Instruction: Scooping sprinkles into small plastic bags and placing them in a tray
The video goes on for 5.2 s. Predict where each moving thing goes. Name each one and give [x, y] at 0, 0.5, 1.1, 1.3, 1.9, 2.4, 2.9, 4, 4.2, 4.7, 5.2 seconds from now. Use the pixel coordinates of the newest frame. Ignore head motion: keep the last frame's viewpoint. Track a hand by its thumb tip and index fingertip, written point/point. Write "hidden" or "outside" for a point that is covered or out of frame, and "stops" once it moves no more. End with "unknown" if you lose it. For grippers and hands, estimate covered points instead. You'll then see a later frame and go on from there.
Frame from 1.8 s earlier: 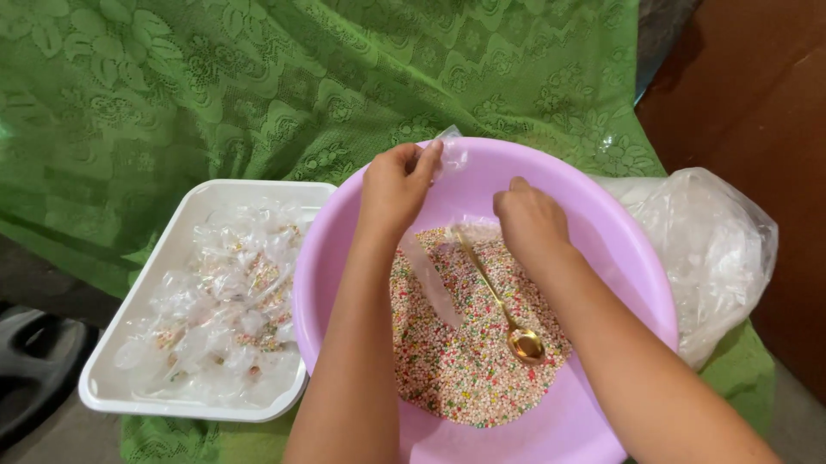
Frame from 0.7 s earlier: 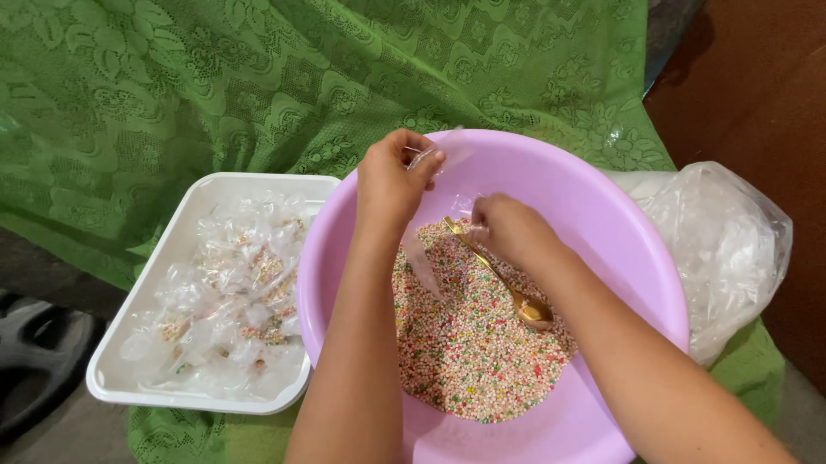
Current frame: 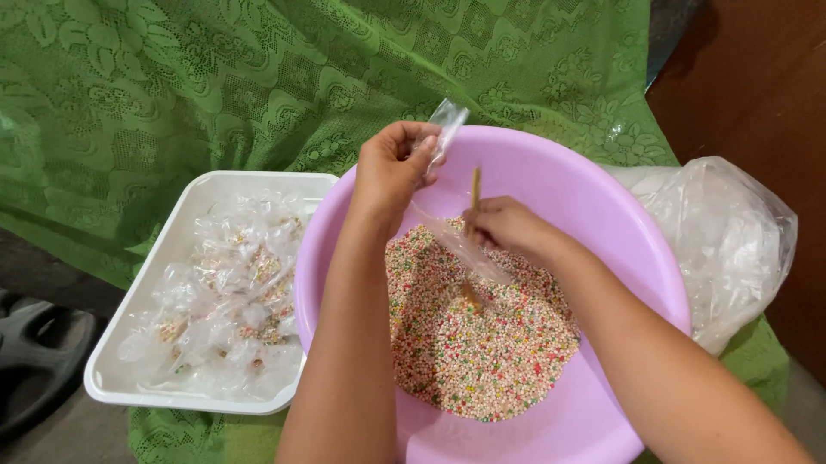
gold long-handled spoon: [472, 245] [530, 176] [567, 142] [570, 128] [499, 186] [497, 188] [562, 140] [497, 255] [495, 295] stops
small clear plastic bag: [423, 206] [413, 235] [423, 251] [429, 252] [423, 223] [403, 244] [409, 251] [438, 248] [434, 249] [447, 218] [455, 203]
left hand: [436, 142]/[438, 132] [431, 150]/[435, 185] [448, 173]/[452, 203] [455, 170]/[463, 198] [415, 108]/[438, 138] [410, 130]/[427, 170] [432, 151]/[444, 193] [401, 118]/[476, 153] [402, 123]/[477, 156] [451, 157]/[479, 202] [489, 157]/[493, 157]
right hand: [465, 218]/[462, 231] [536, 145]/[531, 160] [601, 112]/[582, 127] [603, 103]/[577, 119] [503, 155]/[499, 174] [512, 158]/[500, 171] [593, 114]/[581, 123] [484, 220]/[494, 236] [485, 194]/[494, 199] [493, 143]/[496, 146] [498, 131]/[505, 130]

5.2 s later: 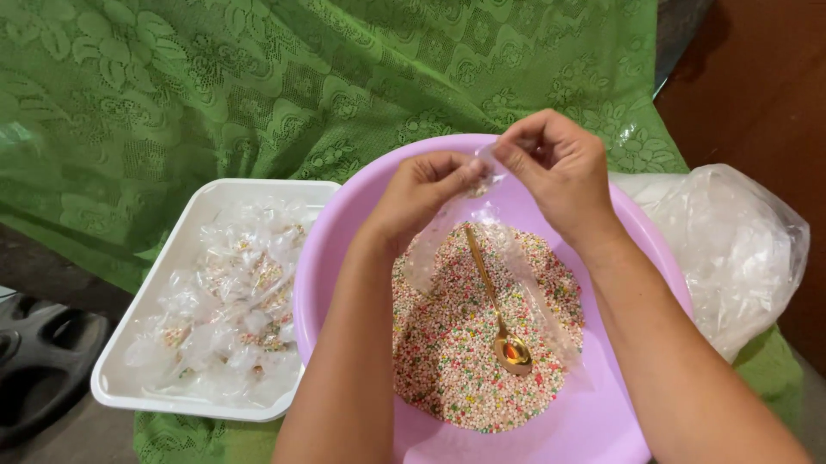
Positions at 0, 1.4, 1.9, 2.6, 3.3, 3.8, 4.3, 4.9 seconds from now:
gold long-handled spoon: [496, 304] [496, 304] [503, 306] [478, 240] [577, 152] [570, 125] [597, 118] [498, 299]
small clear plastic bag: [452, 213] [432, 203] [410, 210] [412, 208] [421, 222] [422, 237] [431, 206] [447, 179]
left hand: [486, 166]/[490, 167] [469, 165]/[466, 163] [447, 163]/[442, 160] [414, 129]/[425, 169] [447, 173]/[444, 197] [440, 152]/[460, 188] [430, 128]/[443, 152] [445, 123]/[445, 119]
right hand: [493, 141]/[500, 140] [482, 154]/[487, 147] [472, 267]/[475, 228] [490, 193]/[483, 210] [648, 116]/[624, 125] [641, 83]/[608, 100] [691, 85]/[655, 99] [494, 161]/[477, 174]

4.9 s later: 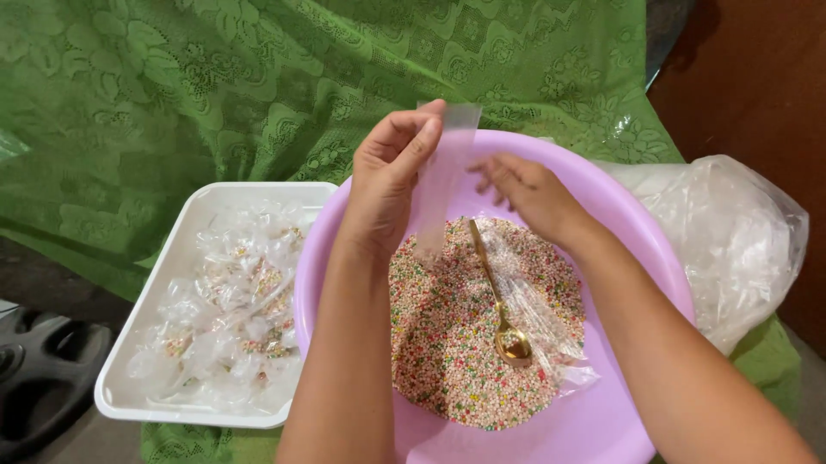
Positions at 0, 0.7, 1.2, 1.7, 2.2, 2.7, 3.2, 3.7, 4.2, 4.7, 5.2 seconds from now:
gold long-handled spoon: [497, 296] [497, 296] [497, 296] [497, 296] [497, 296] [497, 296] [497, 296] [497, 296] [497, 296] [497, 300] [521, 290]
small clear plastic bag: [441, 178] [497, 150] [465, 184] [465, 192] [464, 164] [478, 164] [456, 149] [225, 244] hidden hidden hidden
small clear plastic bag: [536, 307] [536, 307] [536, 307] [536, 307] [536, 307] [536, 307] [536, 307] [530, 265] [518, 215] [423, 232] [392, 205]
left hand: [437, 123]/[437, 118] [457, 188]/[461, 213] [453, 193]/[448, 187] [472, 185]/[474, 174] [472, 160]/[471, 155] [475, 148]/[484, 155] [437, 121]/[438, 136] [220, 220]/[204, 221] [466, 154]/[465, 162] [439, 157]/[434, 148] [393, 128]/[406, 161]
right hand: [489, 158]/[472, 171] [566, 140]/[573, 75] [493, 175]/[490, 186] [474, 168]/[471, 159] [471, 172]/[479, 175] [493, 137]/[492, 150] [487, 131]/[484, 148] [506, 235]/[484, 208] [486, 188]/[473, 156] [468, 264]/[475, 239] [475, 251]/[481, 249]

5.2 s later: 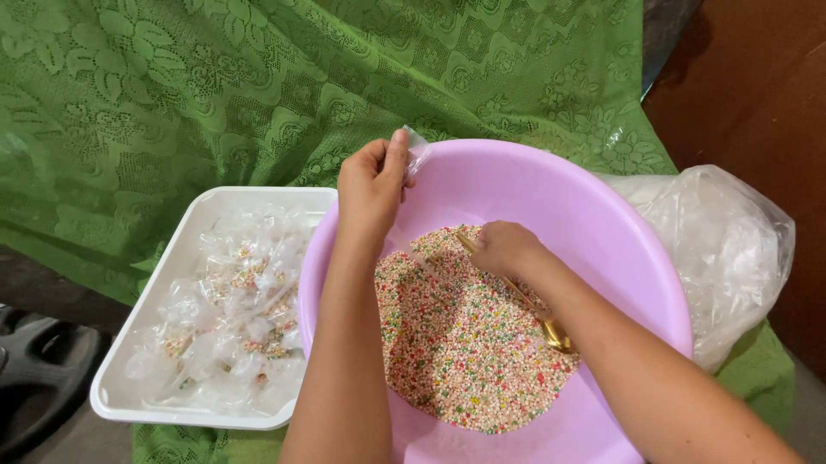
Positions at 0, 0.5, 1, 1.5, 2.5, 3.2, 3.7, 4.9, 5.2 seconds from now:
gold long-handled spoon: [519, 295] [493, 250] [501, 264] [419, 275] [545, 190] [489, 211] [524, 175] [536, 143] [513, 198]
small clear plastic bag: [403, 206] [372, 178] [387, 198] [403, 189] [405, 235] [401, 230] [406, 236] [407, 245] [409, 238]
left hand: [399, 133]/[411, 165] [358, 115]/[380, 143] [374, 111]/[394, 137] [384, 109]/[408, 137] [429, 160]/[428, 181] [433, 169]/[429, 186] [414, 166]/[413, 199] [403, 149]/[428, 189] [403, 144]/[429, 188]
right hand: [474, 256]/[480, 254] [480, 207]/[486, 219] [525, 213]/[513, 240] [425, 231]/[411, 262] [561, 148]/[552, 166] [529, 181]/[510, 187] [583, 145]/[564, 151] [612, 130]/[577, 132] [551, 166]/[534, 175]

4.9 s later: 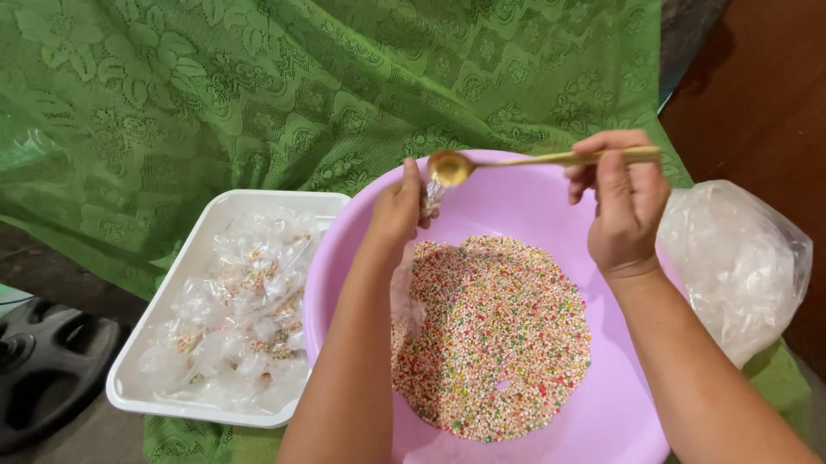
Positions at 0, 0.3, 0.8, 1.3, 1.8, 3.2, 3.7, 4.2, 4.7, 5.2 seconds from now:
gold long-handled spoon: [536, 160] [518, 210] [508, 200] [536, 174] [527, 176] [497, 321] [497, 321] [507, 287] [490, 234] [553, 177]
small clear plastic bag: [408, 255] [410, 247] [399, 259] [408, 255] [409, 265] [483, 180] [443, 210] [405, 203] [403, 217] [411, 228]
left hand: [410, 160]/[434, 199] [410, 155]/[435, 198] [404, 164]/[420, 211] [418, 168]/[428, 219] [420, 168]/[439, 223] [490, 223]/[479, 222] [440, 153]/[452, 165] [404, 137]/[416, 154] [406, 144]/[419, 169] [429, 181]/[428, 197]
right hand: [614, 147]/[580, 148] [558, 179]/[540, 188] [566, 171]/[544, 175] [607, 152]/[585, 154] [585, 147]/[563, 156] [496, 133]/[511, 129] [495, 185]/[490, 193] [490, 222]/[495, 218] [518, 181]/[506, 202] [649, 117]/[614, 138]

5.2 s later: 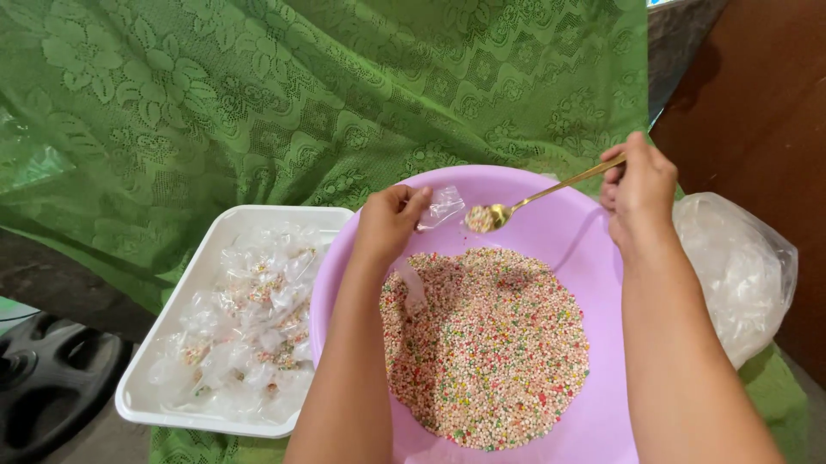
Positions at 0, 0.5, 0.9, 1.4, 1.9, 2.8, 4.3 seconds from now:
gold long-handled spoon: [549, 191] [562, 175] [554, 178] [564, 174] [562, 177] [573, 163] [567, 168]
small clear plastic bag: [413, 240] [419, 244] [417, 250] [419, 247] [418, 247] [421, 239] [430, 223]
left hand: [430, 194]/[429, 210] [437, 198]/[431, 223] [437, 196]/[435, 219] [439, 190]/[435, 208] [439, 189]/[440, 208] [432, 181]/[439, 202] [434, 174]/[446, 175]
right hand: [639, 133]/[606, 153] [659, 124]/[630, 147] [657, 122]/[626, 145] [670, 123]/[637, 145] [669, 123]/[635, 146] [686, 118]/[648, 138] [672, 113]/[633, 135]

